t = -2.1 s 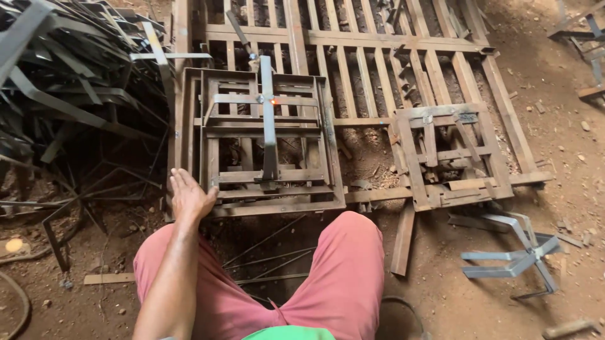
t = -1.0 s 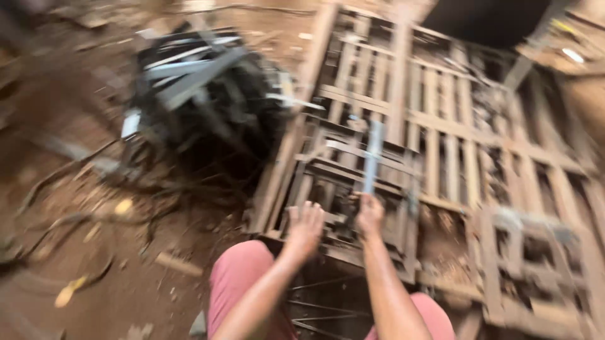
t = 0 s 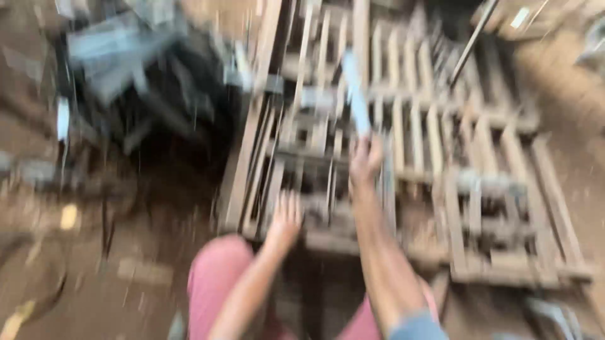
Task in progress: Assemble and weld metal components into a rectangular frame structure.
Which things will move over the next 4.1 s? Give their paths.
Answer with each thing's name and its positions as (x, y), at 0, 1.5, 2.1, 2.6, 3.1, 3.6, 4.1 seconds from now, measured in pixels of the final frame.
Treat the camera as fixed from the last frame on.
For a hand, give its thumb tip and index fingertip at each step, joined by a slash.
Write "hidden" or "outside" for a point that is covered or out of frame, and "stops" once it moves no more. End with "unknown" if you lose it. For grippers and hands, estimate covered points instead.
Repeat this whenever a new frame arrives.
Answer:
welded cross of bent steel strips: (356, 99) outside (537, 325) stops
left hand: (294, 223)/(295, 203) (261, 191)/(258, 178) (270, 216)/(274, 200) (272, 248)/(280, 193) (275, 241)/(287, 189) (265, 240)/(280, 191) (275, 246)/(287, 191)
right hand: (365, 151)/(357, 157) (485, 323)/(488, 319) (340, 209)/(358, 197) (304, 239)/(315, 202) (320, 243)/(322, 201) (313, 246)/(313, 201) (318, 247)/(317, 205)

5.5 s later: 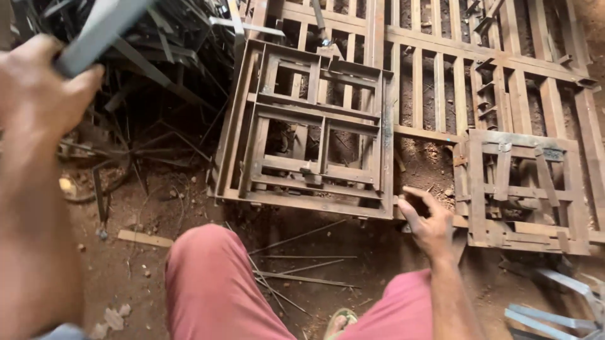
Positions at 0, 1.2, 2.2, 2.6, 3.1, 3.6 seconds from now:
bent blue-grey steel strip: (113, 19) (185, 122) (329, 81) (326, 89) stops
left hand: (93, 74)/(64, 63) (169, 129)/(150, 98) (268, 95)/(264, 84) (264, 102)/(261, 93) (261, 104)/(259, 90) (257, 106)/(257, 92)
right hand: (403, 201)/(407, 188) (356, 137)/(364, 87) (399, 81)/(393, 95) (396, 83)/(393, 93) (400, 90)/(393, 103) (417, 20)/(412, 28)

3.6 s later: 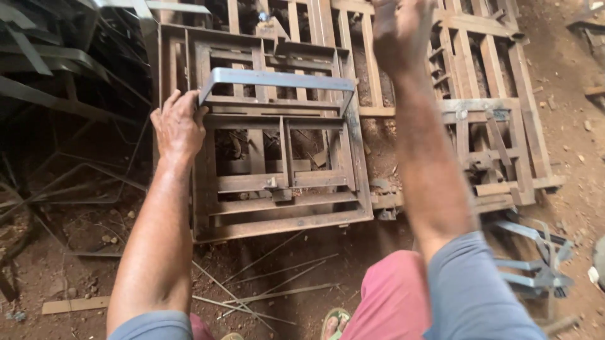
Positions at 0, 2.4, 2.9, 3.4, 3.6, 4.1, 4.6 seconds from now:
bent dull grey steel strip: hidden hidden (298, 77) (303, 62) (299, 64) (289, 74) (286, 77)
right hand: (376, 1)/(368, 9) outside (318, 159)/(298, 150) (305, 95)/(298, 96) (301, 94)/(295, 94) (289, 99)/(282, 105) (286, 101)/(287, 95)

